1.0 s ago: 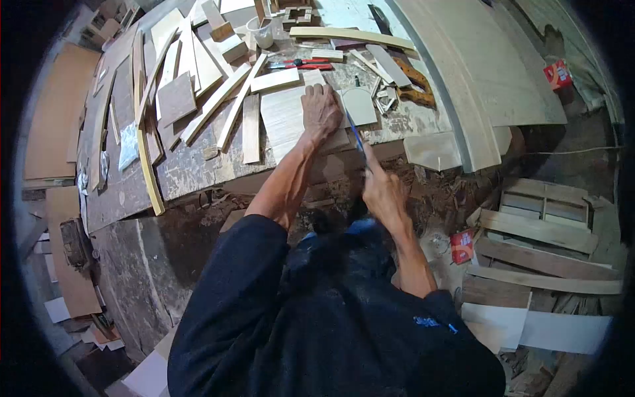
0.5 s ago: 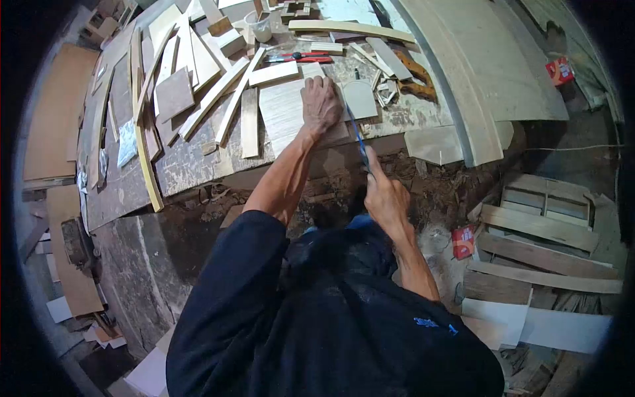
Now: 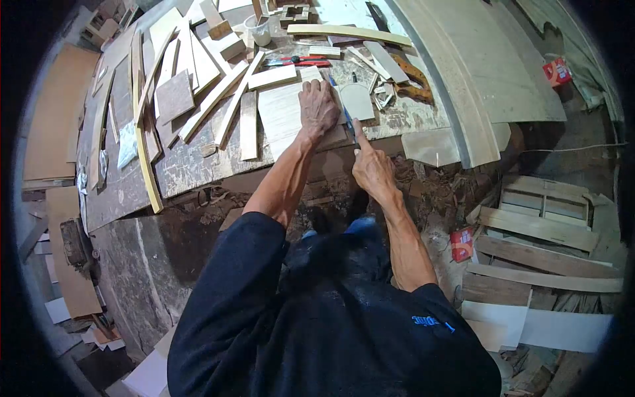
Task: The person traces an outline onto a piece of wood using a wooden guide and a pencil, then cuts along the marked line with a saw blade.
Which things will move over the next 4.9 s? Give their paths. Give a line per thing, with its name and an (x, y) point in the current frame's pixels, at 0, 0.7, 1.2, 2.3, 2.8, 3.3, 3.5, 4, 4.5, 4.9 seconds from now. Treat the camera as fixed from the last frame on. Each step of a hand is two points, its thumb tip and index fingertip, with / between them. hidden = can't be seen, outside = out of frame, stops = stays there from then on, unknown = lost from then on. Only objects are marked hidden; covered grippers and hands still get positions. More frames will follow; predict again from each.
blue saw blade with handle: (345, 112) (347, 117) (354, 137) (357, 144) (353, 133) (355, 137) (347, 119) (356, 142) (350, 127) (354, 141)
right hand: (358, 151)/(359, 121) (358, 156)/(358, 128) (366, 178)/(366, 147) (368, 187)/(372, 158) (367, 177)/(368, 146) (368, 182)/(369, 152) (361, 159)/(361, 130) (369, 188)/(371, 156) (362, 164)/(364, 135) (362, 181)/(365, 154)

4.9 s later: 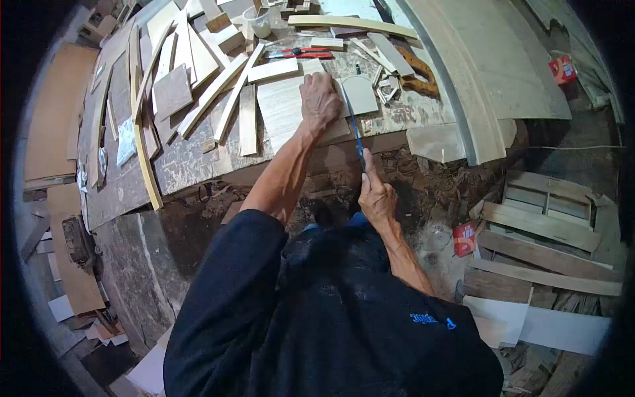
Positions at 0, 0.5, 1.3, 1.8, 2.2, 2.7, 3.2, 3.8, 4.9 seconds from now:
blue saw blade with handle: (357, 136) (352, 116) (351, 113) (355, 125) (352, 117) (357, 137) (362, 142) (351, 118) (360, 136)
right hand: (366, 178)/(369, 150) (365, 156)/(366, 125) (362, 157)/(364, 128) (363, 167)/(367, 140) (367, 158)/(367, 128) (366, 175)/(370, 148) (376, 188)/(378, 158) (363, 162)/(364, 131) (369, 170)/(374, 142)

